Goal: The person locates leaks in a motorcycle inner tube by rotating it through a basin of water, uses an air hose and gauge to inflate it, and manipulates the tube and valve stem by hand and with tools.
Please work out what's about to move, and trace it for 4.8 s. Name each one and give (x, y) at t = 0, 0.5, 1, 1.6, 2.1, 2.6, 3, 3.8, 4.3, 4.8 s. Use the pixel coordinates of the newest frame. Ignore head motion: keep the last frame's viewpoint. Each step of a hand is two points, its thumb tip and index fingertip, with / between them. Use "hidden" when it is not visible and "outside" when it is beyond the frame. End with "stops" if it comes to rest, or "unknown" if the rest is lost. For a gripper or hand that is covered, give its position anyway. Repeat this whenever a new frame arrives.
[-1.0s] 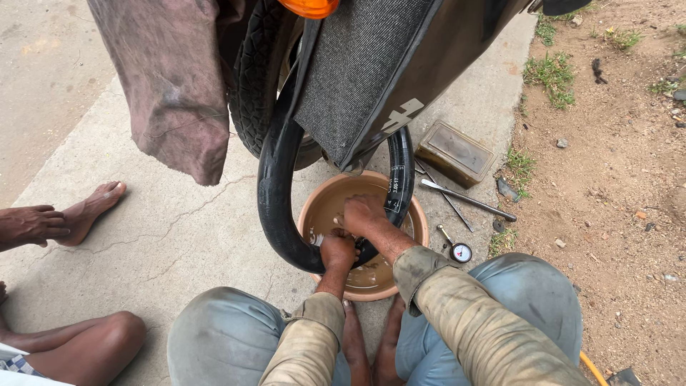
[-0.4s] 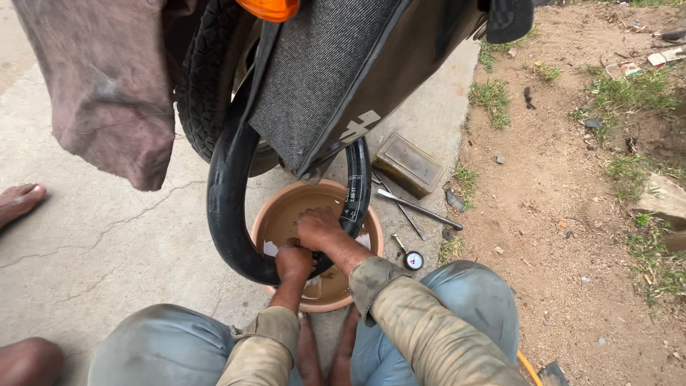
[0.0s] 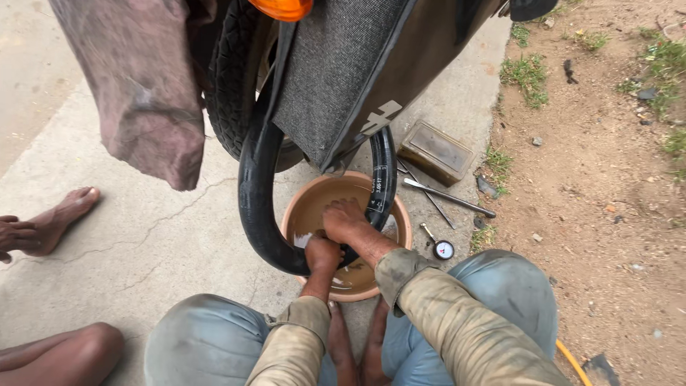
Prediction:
black rubber inner tube: (292, 261) (292, 261) (298, 254) (334, 244) (324, 250) (341, 244) (336, 281) (335, 235) (337, 198) (337, 193)
small metal valve tool: hidden (330, 218) (369, 213) (412, 207) stops
left hand: (333, 235)/(335, 237) (338, 229)/(335, 230) (349, 234)/(338, 232) (308, 228)/(297, 213) (300, 233)/(260, 202) (293, 195)/(269, 140) (287, 168)/(264, 125) (303, 223)/(308, 229) (303, 175)/(304, 178) (318, 178)/(319, 184)
right hand: (324, 229)/(329, 215) (335, 211)/(336, 211) (420, 195)/(422, 196) (432, 194)/(430, 194) (396, 194)/(389, 176) (403, 222)/(397, 221) (385, 291)/(388, 278) (371, 232)/(372, 219) (371, 201)/(369, 189) (377, 196)/(374, 181)

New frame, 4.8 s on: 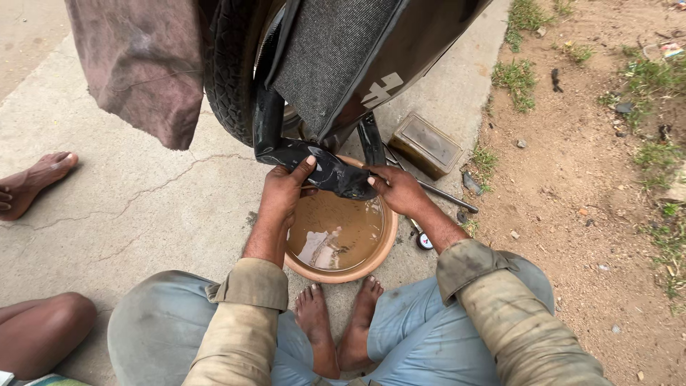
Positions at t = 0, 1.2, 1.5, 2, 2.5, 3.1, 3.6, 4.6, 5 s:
black rubber inner tube: (330, 174) (301, 164) (301, 164) (301, 164) (301, 164) (301, 164) (315, 213) (334, 136) (350, 138)
left hand: (311, 158)/(311, 164) (202, 126)/(218, 123) (185, 80)/(205, 80) (218, 80)/(228, 81) (255, 170)/(248, 174) (263, 197)/(257, 201) (264, 182)/(245, 162) (277, 101)/(274, 90) (285, 167)/(266, 161)
right hand: (370, 182)/(367, 166) (402, 236)/(401, 227) (396, 232)/(393, 224) (378, 224)/(375, 219) (396, 206)/(399, 196) (387, 222)/(385, 209) (367, 209)/(358, 198) (348, 109)/(349, 104) (391, 183)/(393, 181)

